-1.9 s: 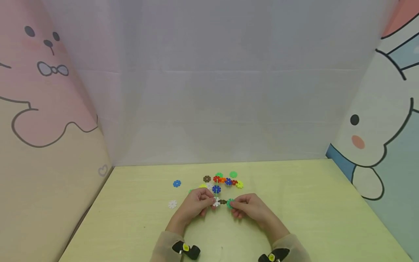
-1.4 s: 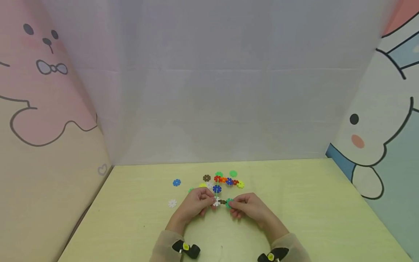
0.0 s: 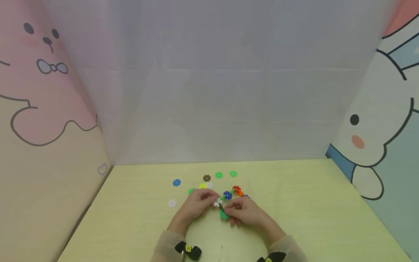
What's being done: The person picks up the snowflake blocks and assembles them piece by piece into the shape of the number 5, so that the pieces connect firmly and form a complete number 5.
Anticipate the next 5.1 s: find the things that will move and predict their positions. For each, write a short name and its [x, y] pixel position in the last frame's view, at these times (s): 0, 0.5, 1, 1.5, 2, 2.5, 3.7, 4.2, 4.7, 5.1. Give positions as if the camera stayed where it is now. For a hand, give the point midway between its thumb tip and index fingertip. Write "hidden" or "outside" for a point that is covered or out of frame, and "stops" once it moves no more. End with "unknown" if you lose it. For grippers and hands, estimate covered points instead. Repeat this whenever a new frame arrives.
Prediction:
multicolored snowflake block assembly: [228, 196] [238, 190] [246, 186] stops
teal snowflake block: [224, 215] [229, 205] [234, 199] stops
white snowflake block: [172, 203] [172, 203] [172, 203] [172, 203] [173, 201] hidden [227, 205] [229, 205] stops
left hand: [217, 198] [213, 192] [186, 185] [171, 200] [172, 201] [193, 200] [224, 205] [226, 206] stops
right hand: [223, 213] [229, 202] [235, 196] stops

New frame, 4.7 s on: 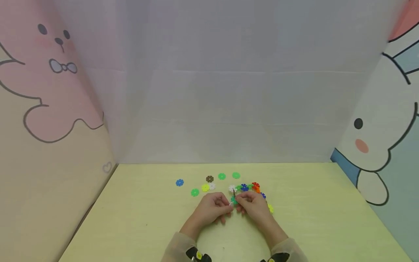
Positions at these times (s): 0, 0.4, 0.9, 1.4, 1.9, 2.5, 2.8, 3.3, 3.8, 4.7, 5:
left hand: [231, 208] [231, 208] [231, 208] [231, 207] [230, 208] [231, 204] [203, 188] [193, 190] stops

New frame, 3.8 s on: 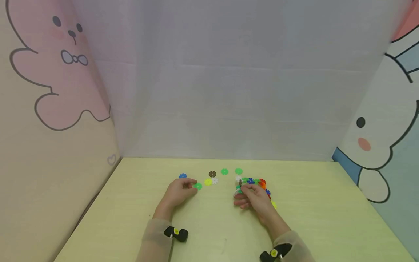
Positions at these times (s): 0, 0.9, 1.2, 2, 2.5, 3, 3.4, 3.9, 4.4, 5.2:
multicolored snowflake block assembly: [251, 181] [252, 181] [252, 181] [252, 180] [251, 180] [250, 180] [250, 180] [251, 180] [251, 181] [240, 177]
green snowflake block: [198, 186] [197, 189] [197, 184] [228, 194] [228, 195] [230, 196] [229, 197] [229, 198] [229, 198] [232, 201]
left hand: [197, 187] [195, 189] [197, 186] [226, 197] [227, 198] stops

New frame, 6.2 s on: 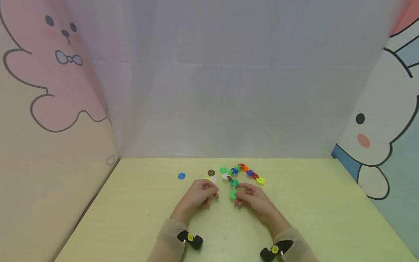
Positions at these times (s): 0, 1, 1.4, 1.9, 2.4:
blue snowflake block: [181, 176] [181, 175] [187, 179] [186, 184] [199, 182]
left hand: [216, 190] [178, 177] [186, 179] [185, 185] [199, 184]

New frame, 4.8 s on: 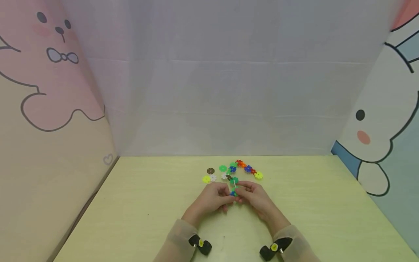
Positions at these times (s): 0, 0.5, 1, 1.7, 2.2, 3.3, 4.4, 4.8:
white snowflake block: [234, 186] [243, 183] stops
green snowflake block: [234, 193] [243, 188] stops
blue snowflake block: [232, 194] [243, 193] [247, 193] [247, 194] [246, 195] stops
yellow snowflake block: [207, 180] [207, 180] [207, 180] [208, 184] [208, 186] [211, 189] [227, 195] [232, 199]
left hand: [232, 199] [220, 188] [202, 178] [207, 184] [207, 187] [208, 187] [225, 194] [231, 198]
right hand: [235, 187] [242, 184] stops

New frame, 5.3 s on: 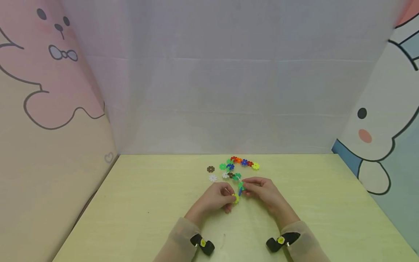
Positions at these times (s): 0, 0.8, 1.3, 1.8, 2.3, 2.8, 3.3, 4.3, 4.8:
multicolored snowflake block assembly: [231, 172] [231, 174] [229, 174] [226, 179] [224, 177] [228, 177] [231, 175] [233, 175] [235, 176]
green snowflake block: [242, 186] [241, 188] [240, 188] [240, 188] [239, 184] [244, 183] [247, 182] stops
blue snowflake block: [240, 192] [239, 194] [240, 194] [242, 193] [241, 190] [246, 188] [249, 187] [251, 187] [250, 190]
yellow snowflake block: [236, 199] [239, 201] [239, 202] [243, 200] [243, 197] [247, 195] [249, 192] [250, 193] [249, 196]
white snowflake block: [213, 178] [213, 178] [213, 178] [213, 178] [213, 178] [213, 178] [213, 179] [214, 189] [214, 189]
left hand: [234, 199] [236, 201] [237, 202] [240, 201] [240, 196] [215, 181] [211, 181] [212, 189] [212, 189]
right hand: [242, 183] [242, 185] [240, 187] [241, 184] [243, 192] [247, 186] [251, 184] stops

